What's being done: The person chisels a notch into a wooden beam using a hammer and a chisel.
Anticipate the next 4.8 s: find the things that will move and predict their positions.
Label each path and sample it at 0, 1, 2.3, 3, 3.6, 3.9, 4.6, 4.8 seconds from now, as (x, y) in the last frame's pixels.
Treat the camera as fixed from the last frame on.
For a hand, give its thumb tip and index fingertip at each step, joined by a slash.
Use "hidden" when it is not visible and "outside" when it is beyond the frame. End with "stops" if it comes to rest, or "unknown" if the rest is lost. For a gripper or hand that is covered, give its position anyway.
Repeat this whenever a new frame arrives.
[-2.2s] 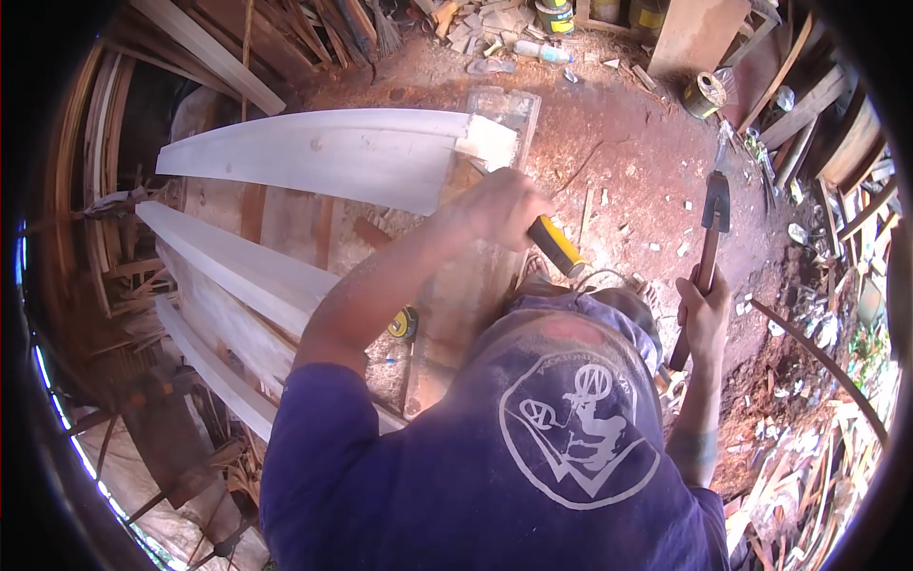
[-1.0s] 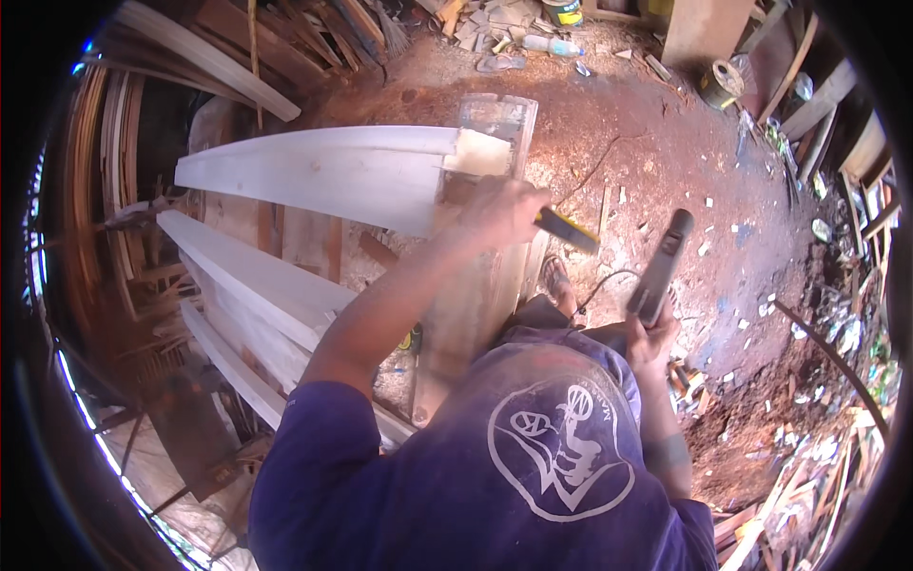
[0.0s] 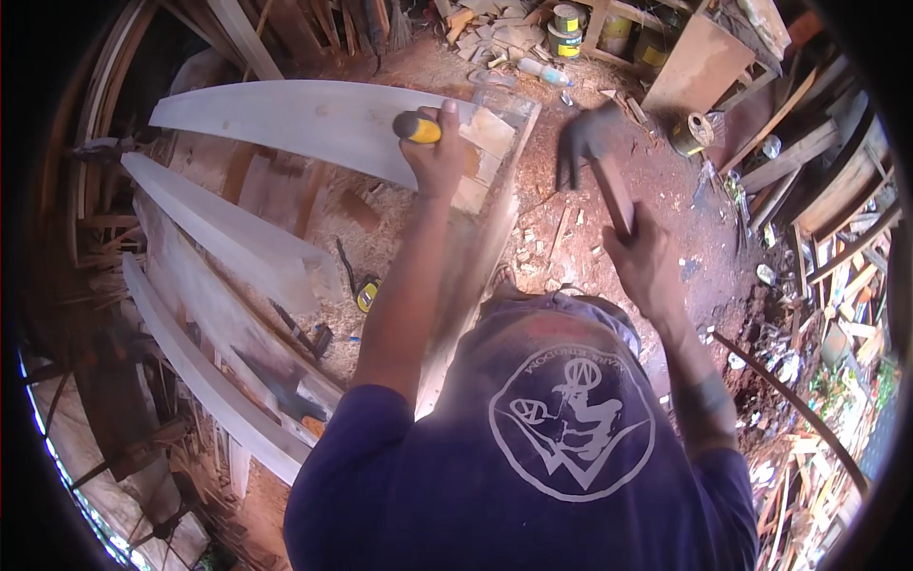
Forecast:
chisel with yellow and black handle: (429, 134) (427, 111) (427, 118) (417, 127) (430, 117) (427, 123) (433, 123) (409, 185)
claw hammer with wooden handle: (612, 193) (516, 88) (521, 5) (625, 115) (581, 109) outside (548, 105) (627, 134)
left hand: (449, 104)/(446, 129) (455, 93)/(449, 109) (459, 107)/(449, 130) (447, 112)/(440, 135) (455, 110)/(450, 132) (456, 110)/(448, 132) (456, 125)/(449, 135) (448, 150)/(437, 167)
right hand: (616, 228)/(624, 224) (568, 135)/(564, 111) (573, 71)/(567, 36) (647, 169)/(647, 155) (613, 154)/(612, 136) (574, 43)/(584, 3) (587, 160)/(585, 136) (636, 178)/(640, 160)

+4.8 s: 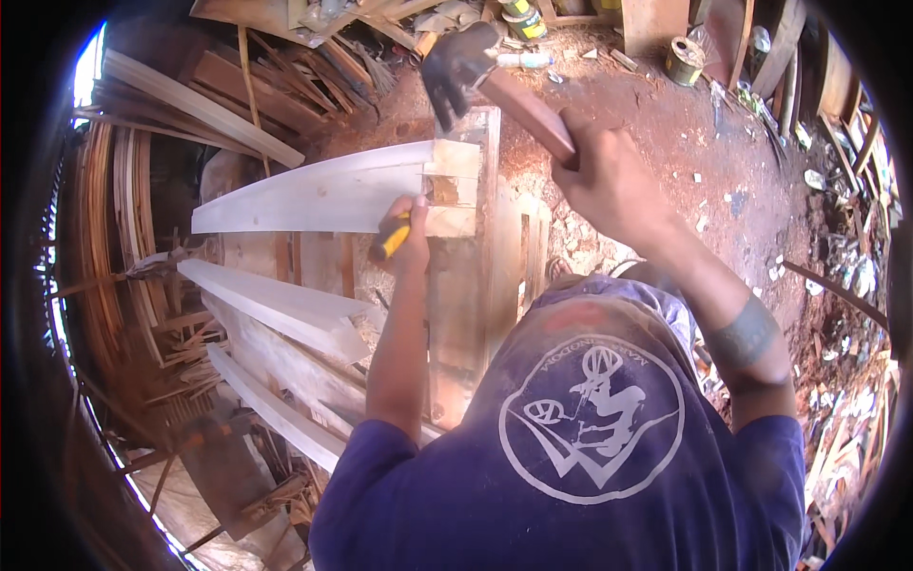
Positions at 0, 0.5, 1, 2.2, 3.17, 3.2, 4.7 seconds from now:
chisel with yellow and black handle: (401, 231) (394, 182) (395, 186) (399, 175) (389, 183) (385, 179) (390, 170)
claw hammer with wooden handle: (532, 117) (498, 120) (413, 131) (644, 144) (289, 22) (293, 56) (482, 61)
left hand: (421, 190)/(419, 207) (416, 163)/(412, 185) (415, 171)/(412, 190) (423, 157)/(422, 178) (408, 163)/(408, 179) (412, 163)/(410, 175) (410, 151)/(411, 169)
right hand: (560, 156)/(560, 135) (538, 145)/(537, 132) (461, 144)/(439, 114) (649, 184)/(653, 169) (360, 83)/(349, 38) (398, 110)/(386, 66) (544, 110)/(547, 89)

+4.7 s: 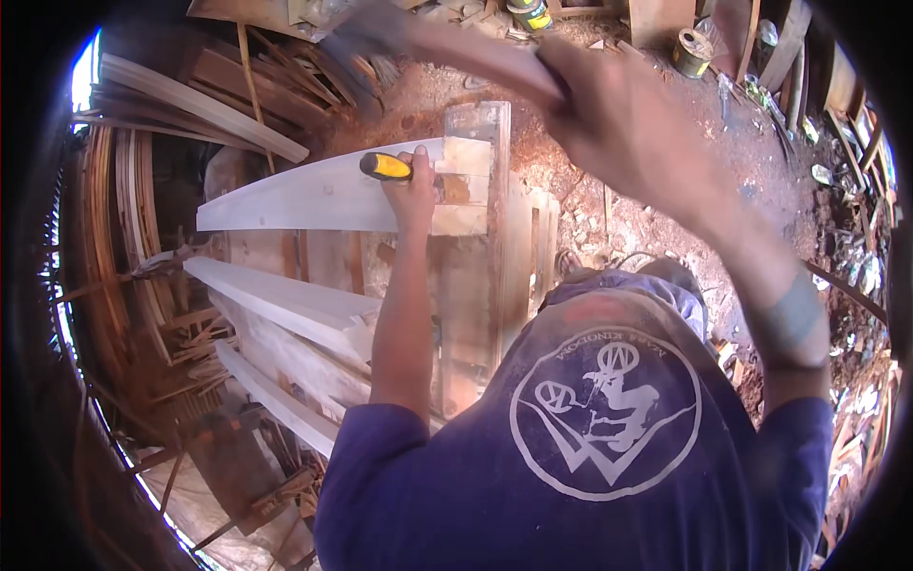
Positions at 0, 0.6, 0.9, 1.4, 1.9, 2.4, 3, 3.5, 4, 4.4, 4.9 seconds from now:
chisel with yellow and black handle: (401, 171) (408, 175) (409, 176) (440, 202) (554, 205) (553, 190) (555, 186) (553, 188) (545, 189) (538, 190) (516, 201)
claw hammer with wooden handle: (499, 67) (290, 35) (525, 135) (701, 233) (678, 268) (702, 277) (684, 258) (717, 260) (689, 263) (662, 249) (675, 245)
left hand: (421, 151)/(421, 170) (427, 157)/(423, 169) (429, 157)/(428, 177) (453, 174)/(450, 189) (559, 201)/(552, 189) (559, 196)/(554, 186) (558, 195)/(556, 183) (550, 196)/(547, 187) (541, 195)/(541, 187) (530, 195)/(531, 188) (519, 196)/(511, 200)
right hand: (564, 120)/(567, 98) (364, 94)/(343, 42) (573, 172)/(562, 145) (684, 248)/(687, 251) (660, 274)/(665, 280) (682, 281)/(685, 288) (667, 268)/(669, 273) (693, 264)/(692, 272) (660, 268)/(663, 275) (643, 264)/(650, 268) (658, 249)/(664, 255)

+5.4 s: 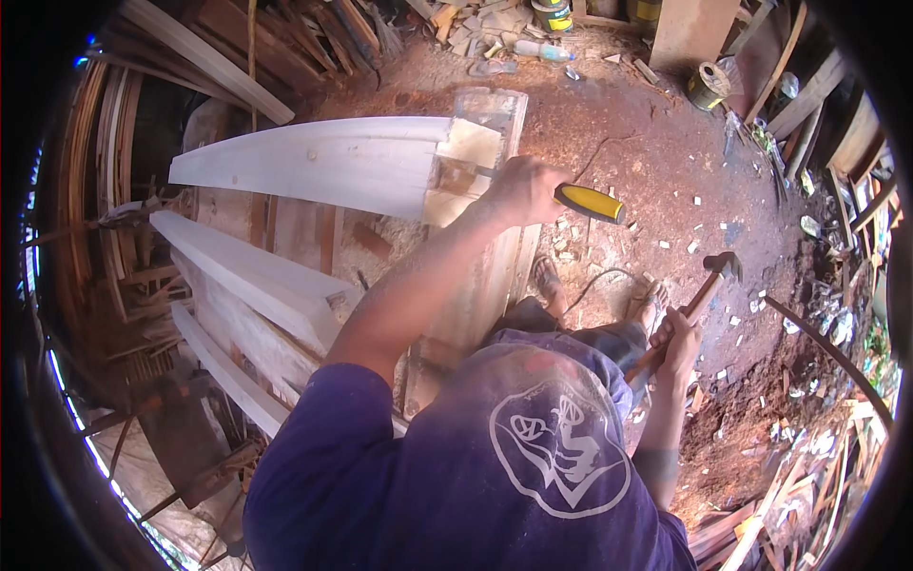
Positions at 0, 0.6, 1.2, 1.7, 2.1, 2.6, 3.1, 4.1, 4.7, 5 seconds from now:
chisel with yellow and black handle: (564, 194) (563, 175) (556, 174) (553, 175) (544, 179) (545, 177) (482, 211) (382, 179) (401, 159) (398, 162)
claw hammer with wooden handle: (690, 311) (628, 255) (724, 279) (748, 303) (693, 277) (681, 288) (697, 276) (705, 258) (592, 197) (415, 132)
left hand: (559, 203)/(565, 189) (563, 177)/(562, 168) (553, 180)/(552, 170) (548, 179)/(546, 170) (535, 181)/(537, 174) (535, 182)/(536, 173) (490, 207)/(487, 198) (401, 156)/(389, 165) (431, 138)/(426, 157) (423, 138)/(420, 158)
right hand: (672, 309)/(673, 319) (632, 271)/(632, 277) (694, 277)/(694, 286) (726, 286)/(724, 295) (668, 281)/(668, 283) (641, 285)/(641, 288) (669, 283)/(678, 292) (680, 263)/(688, 273) (616, 234)/(624, 214) (518, 184)/(520, 137)

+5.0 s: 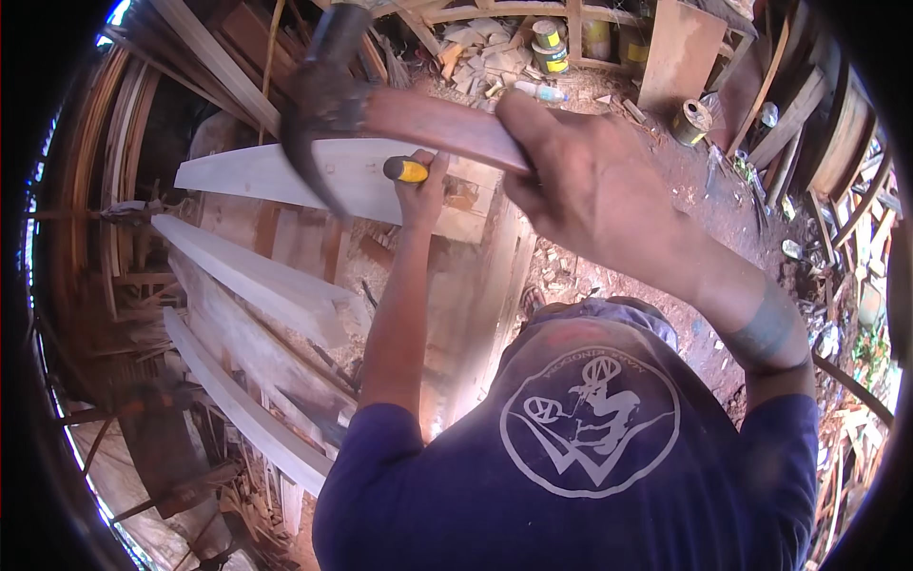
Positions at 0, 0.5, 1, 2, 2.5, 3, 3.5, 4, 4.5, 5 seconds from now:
chisel with yellow and black handle: (418, 173) (420, 162) (430, 156) (419, 219) (336, 196) (417, 179) (421, 177) (417, 172) (428, 238) (392, 182)
claw hammer with wooden handle: (456, 131) (363, 26) (457, 86) (615, 181) (623, 180) (540, 181) (441, 142) (444, 114) (614, 191) (645, 211)
left hand: (441, 154)/(437, 171) (449, 150)/(446, 164) (454, 146)/(447, 158) (445, 191)/(447, 201) (350, 174)/(351, 192) (439, 162)/(438, 175) (443, 157)/(441, 161) (436, 161)/(435, 169) (443, 203)/(445, 214) (407, 160)/(410, 170)
right hand: (526, 173)/(528, 140) (465, 97)/(472, 54) (500, 125)/(507, 91) (618, 212)/(622, 200) (622, 208)/(628, 196) (571, 205)/(567, 190) (505, 163)/(494, 130) (502, 146)/(494, 116) (621, 219)/(625, 209) (636, 235)/(650, 236)

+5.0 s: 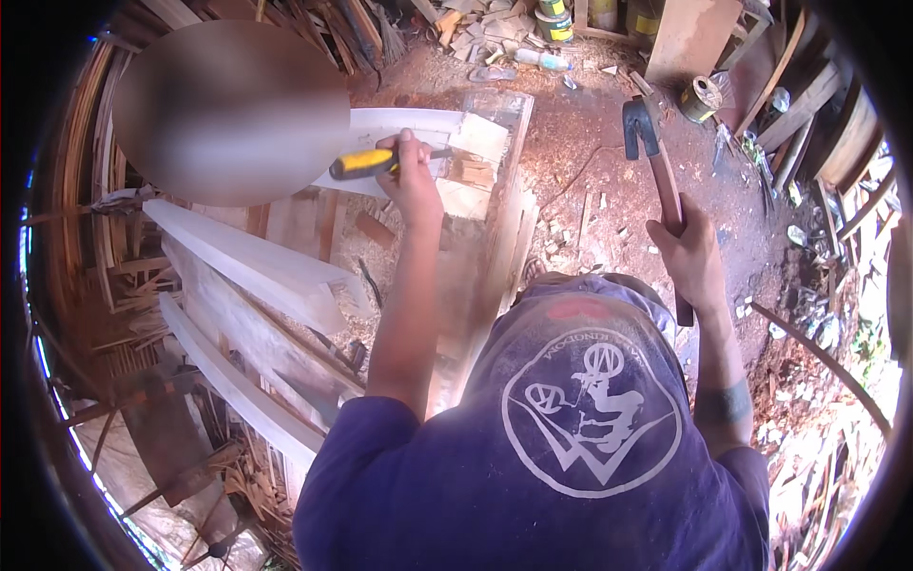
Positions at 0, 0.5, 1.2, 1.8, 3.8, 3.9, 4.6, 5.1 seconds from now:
chisel with yellow and black handle: (388, 158) (389, 165) (417, 121) (416, 141) (420, 136) (420, 136) (420, 145) (421, 186)
claw hammer with wooden handle: (666, 196) (644, 187) (610, 163) (455, 116) (491, 159) (502, 154) (611, 159) (635, 160)
left hand: (404, 134)/(408, 145) (405, 139)/(408, 147) (448, 109)/(440, 125) (445, 116)/(419, 101) (453, 131)/(449, 134) (450, 130)/(446, 131) (446, 123)/(441, 138) (455, 159)/(448, 176)
right hand: (657, 222)/(670, 223) (639, 218)/(658, 217) (613, 198)/(627, 191) (497, 133)/(503, 109) (540, 172)/(536, 153) (542, 168)/(538, 148) (625, 198)/(624, 184) (638, 195)/(647, 189)

